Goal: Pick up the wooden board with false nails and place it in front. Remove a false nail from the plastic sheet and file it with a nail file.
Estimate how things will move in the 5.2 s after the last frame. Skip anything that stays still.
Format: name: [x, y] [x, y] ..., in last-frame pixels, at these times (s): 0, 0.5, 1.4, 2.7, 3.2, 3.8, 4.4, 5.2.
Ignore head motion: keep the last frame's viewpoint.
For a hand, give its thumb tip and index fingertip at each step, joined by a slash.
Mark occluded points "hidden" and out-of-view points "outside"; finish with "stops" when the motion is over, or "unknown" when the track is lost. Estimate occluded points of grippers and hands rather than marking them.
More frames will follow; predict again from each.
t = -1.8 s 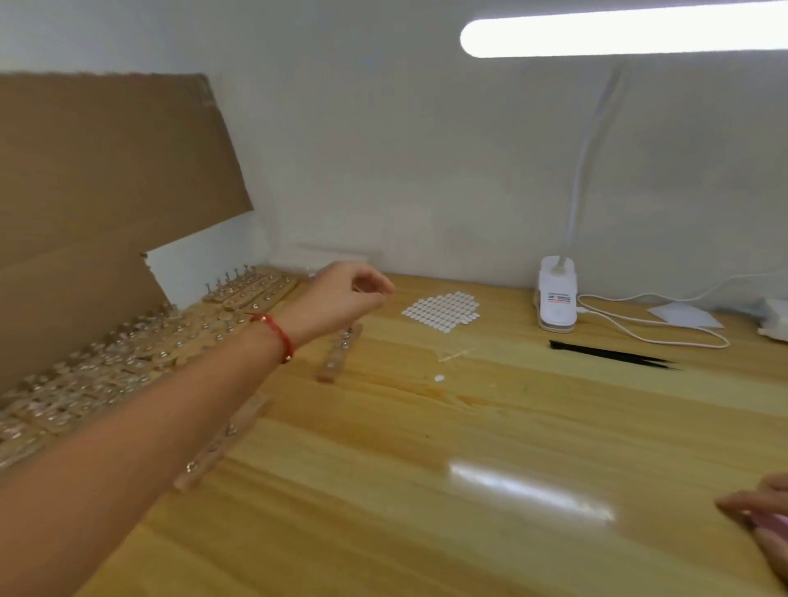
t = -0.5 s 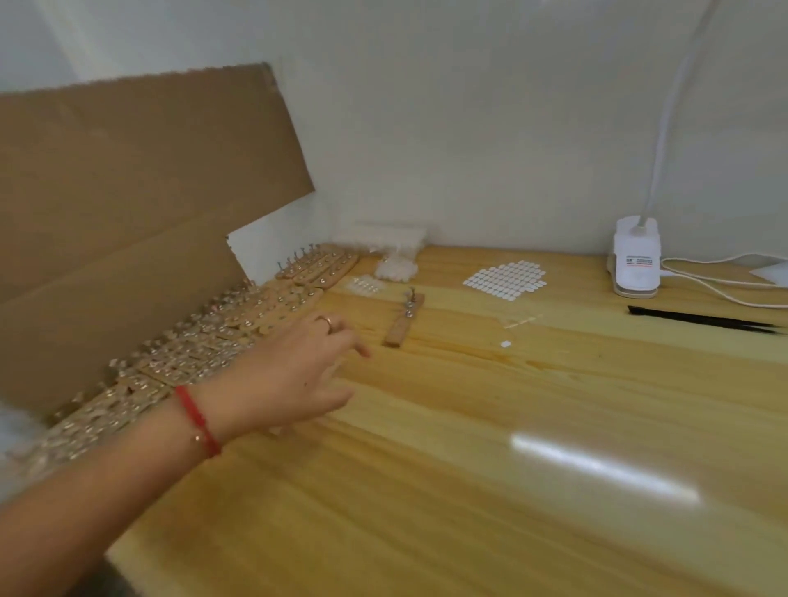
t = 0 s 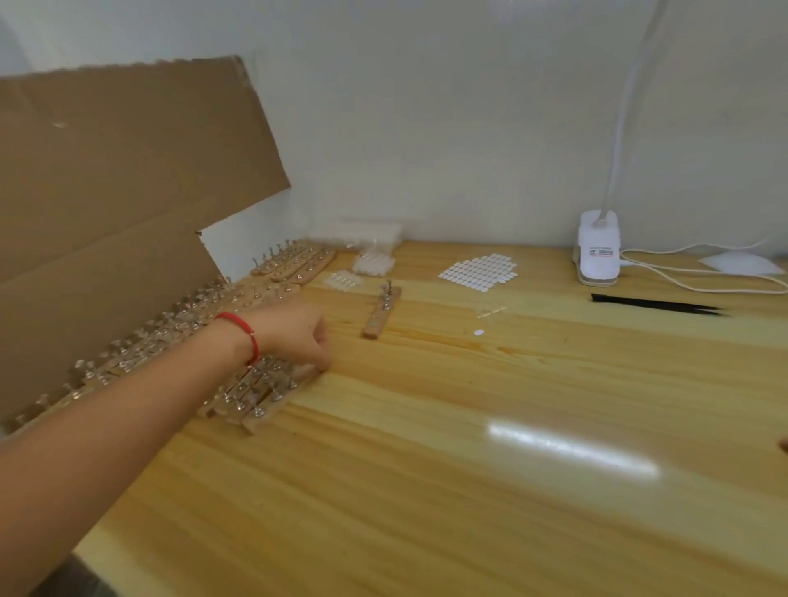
wooden board with four metal pins: hidden [293, 402] [748, 541] stops
clear plastic sheet of false nails: [492, 313] [492, 313] [492, 313] [492, 313] [521, 297] [713, 355] [738, 387] [692, 416]
purple and pink nail file: hidden outside outside outside outside hidden hidden [755, 449]
clear false nail: hidden hidden hidden hidden hidden hidden [715, 432] [677, 378]

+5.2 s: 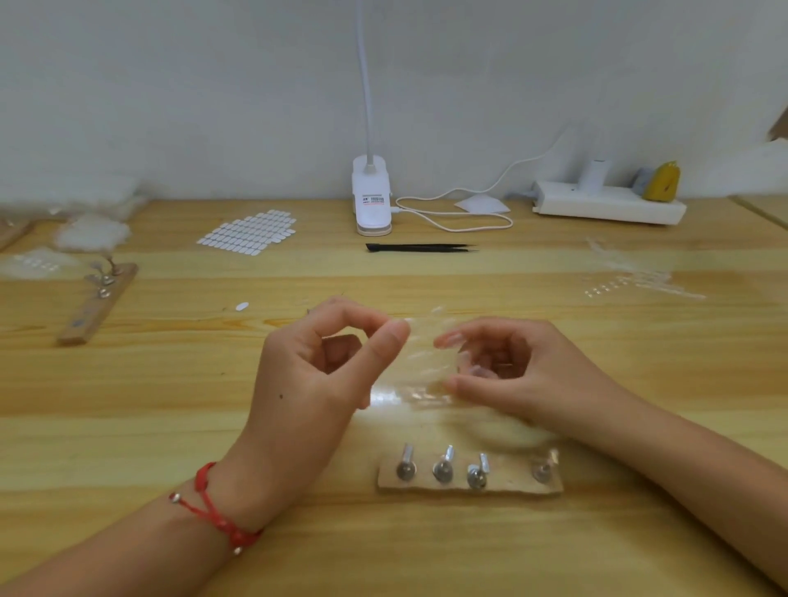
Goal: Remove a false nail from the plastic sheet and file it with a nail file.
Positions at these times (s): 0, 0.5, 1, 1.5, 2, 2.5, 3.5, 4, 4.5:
clear plastic sheet of false nails: [431, 357] [409, 390] stops
purple and pink nail file: [483, 372] [520, 327] [446, 349] [447, 349] [446, 351] [448, 351] [442, 370] stops
clear false nail: [406, 322] [420, 330] [422, 330] [432, 347] [432, 350] [434, 356] [424, 344] stops
left hand: [410, 328]/[402, 347] [439, 338]/[423, 347] [420, 333]/[427, 338] [430, 346]/[434, 360] [429, 345]/[439, 357] [434, 350]/[438, 370] [425, 342]/[432, 368] [431, 346]/[434, 372] [436, 342]/[429, 366]
right hand: [436, 388]/[429, 349] [499, 328]/[482, 317] [463, 365]/[437, 315] [458, 368]/[436, 324] [453, 374]/[432, 325] [457, 370]/[433, 329] [451, 378]/[424, 339] [457, 371]/[422, 337] [446, 387]/[420, 347]

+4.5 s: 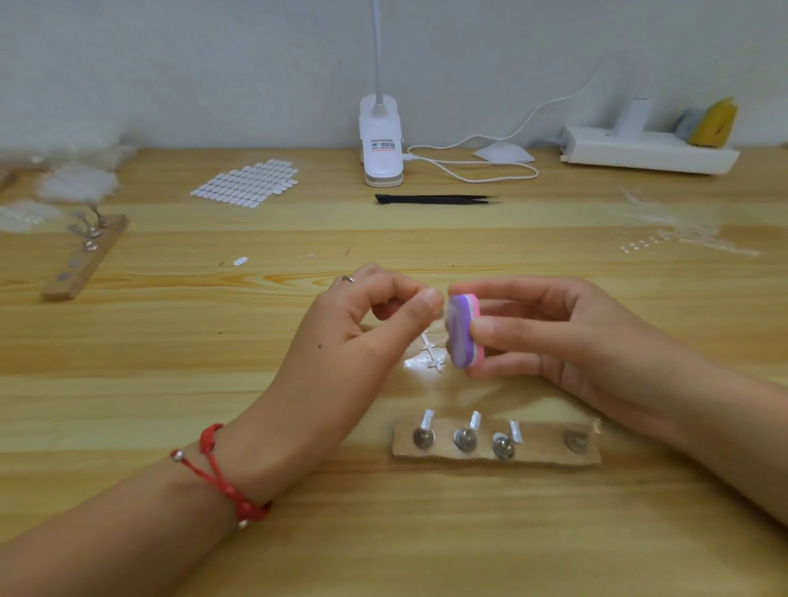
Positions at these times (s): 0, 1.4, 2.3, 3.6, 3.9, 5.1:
purple and pink nail file: [464, 330] [460, 327] [476, 313] [489, 328] [482, 327] [487, 306]
clear false nail: [445, 297] [439, 287] [467, 315] [463, 311] [472, 319] [484, 332]
left hand: [462, 294]/[452, 323] [448, 288]/[455, 308] [465, 302]/[467, 326] [470, 307]/[473, 336] [479, 313]/[477, 339] [497, 324]/[486, 351]
right hand: [473, 346]/[440, 301] [471, 345]/[457, 296] [488, 321]/[447, 281] [474, 328]/[449, 305] [480, 325]/[450, 307] [504, 295]/[468, 275]

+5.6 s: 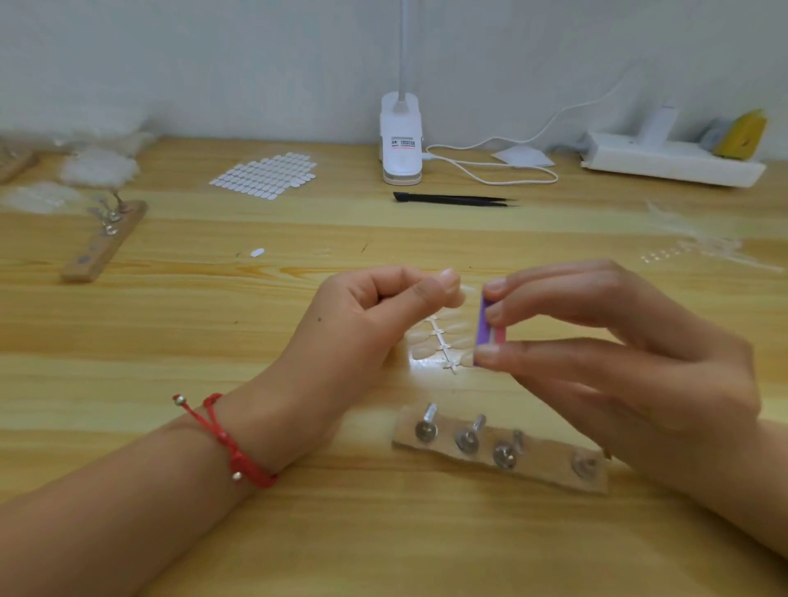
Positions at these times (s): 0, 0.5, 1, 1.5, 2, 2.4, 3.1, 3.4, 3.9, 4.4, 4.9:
purple and pink nail file: [490, 324] [517, 267] [492, 304] [492, 300] [492, 295] [488, 305] [489, 303] [489, 300] [496, 295] [518, 277] [554, 312]
clear false nail: [463, 289] [479, 300] [474, 296] [477, 293] [471, 292] [470, 292] [465, 291] [468, 294] [470, 298] [467, 300] [492, 306]
left hand: [462, 278]/[470, 315] [478, 292]/[485, 328] [480, 291]/[477, 317] [478, 294]/[476, 323] [471, 291]/[467, 315] [473, 291]/[466, 317] [467, 287]/[465, 315] [473, 289]/[467, 316] [472, 288]/[469, 315] [478, 286]/[476, 314] [500, 308]/[497, 335]
right hand: [495, 328]/[481, 321] [509, 294]/[514, 259] [515, 296]/[480, 269] [515, 299]/[479, 277] [516, 298]/[482, 276] [509, 304]/[473, 281] [515, 296]/[480, 276] [513, 296]/[479, 271] [514, 301]/[482, 274] [537, 275]/[520, 248] [510, 312]/[500, 327]

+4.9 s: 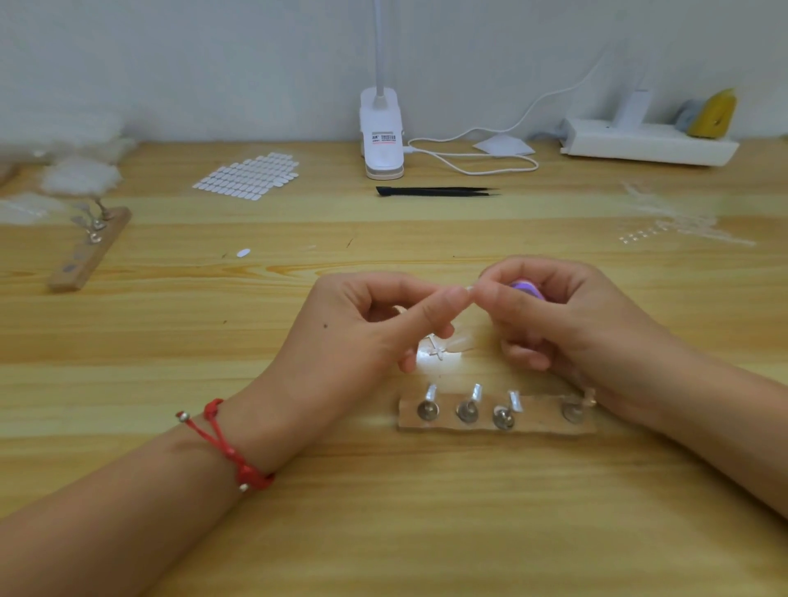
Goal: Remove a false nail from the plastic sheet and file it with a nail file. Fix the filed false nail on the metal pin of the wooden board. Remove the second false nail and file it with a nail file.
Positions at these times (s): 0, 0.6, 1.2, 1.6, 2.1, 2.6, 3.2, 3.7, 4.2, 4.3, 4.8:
clear plastic sheet of false nails: [435, 340] [435, 340] [435, 340] [435, 340] [435, 340] [435, 340] [435, 340] [473, 262] [480, 250] [477, 250] [487, 268]
purple and pink nail file: [527, 293] [525, 309] [531, 289] [529, 289] [528, 293] [530, 292] [539, 288] [546, 290] [553, 286] [549, 289] [545, 292]
clear false nail: [470, 292] [471, 313] [428, 384] [432, 390] stops
left hand: [475, 292]/[475, 318] [490, 338]/[487, 299] [444, 423]/[451, 371] [446, 433]/[454, 381] [455, 428]/[453, 380] [452, 426]/[446, 378] [432, 352]/[414, 298] [460, 289]/[436, 231] [454, 286]/[456, 289] [449, 283]/[451, 289] [465, 299]/[461, 298]
right hand: [484, 295]/[477, 310] [468, 320]/[464, 340] [492, 297]/[450, 281] [487, 300]/[451, 283] [486, 303]/[451, 286] [489, 304]/[451, 289] [492, 302]/[459, 287] [465, 317]/[459, 277] [480, 296]/[462, 271] [481, 295]/[463, 286] [469, 319]/[479, 320]

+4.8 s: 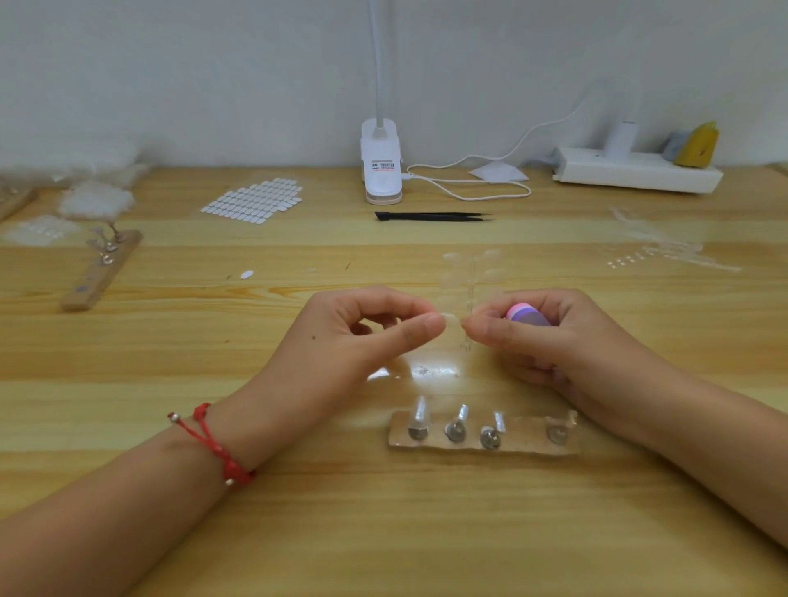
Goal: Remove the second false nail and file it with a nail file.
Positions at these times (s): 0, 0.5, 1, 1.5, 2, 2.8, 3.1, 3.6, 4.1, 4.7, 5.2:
clear plastic sheet of false nails: [472, 295] [464, 292] [419, 363] stops
purple and pink nail file: [527, 318] [531, 314] [520, 331] [462, 324] [456, 335] [459, 331] [460, 332] [460, 335] [465, 316] [465, 319] [469, 307]
clear false nail: [448, 320] [453, 328] [419, 298] [441, 314] [443, 322] [447, 330] [448, 332] [449, 334] [451, 348] stops
left hand: [452, 324]/[450, 321] [461, 336]/[450, 339] [423, 300]/[411, 312] [437, 311]/[438, 327] [438, 317]/[441, 335] [441, 325]/[443, 343] [440, 326]/[442, 343] [442, 330]/[442, 346] [454, 344]/[448, 359] [450, 334]/[443, 353] [448, 335]/[444, 354]
right hand: [456, 342]/[467, 343] [471, 331]/[470, 335] [468, 306]/[458, 276] [478, 321]/[441, 296] [473, 330]/[439, 305] [474, 329]/[441, 304] [478, 329]/[441, 304] [477, 334]/[441, 308] [483, 314]/[452, 294] [485, 312]/[450, 292] [489, 307]/[456, 286]

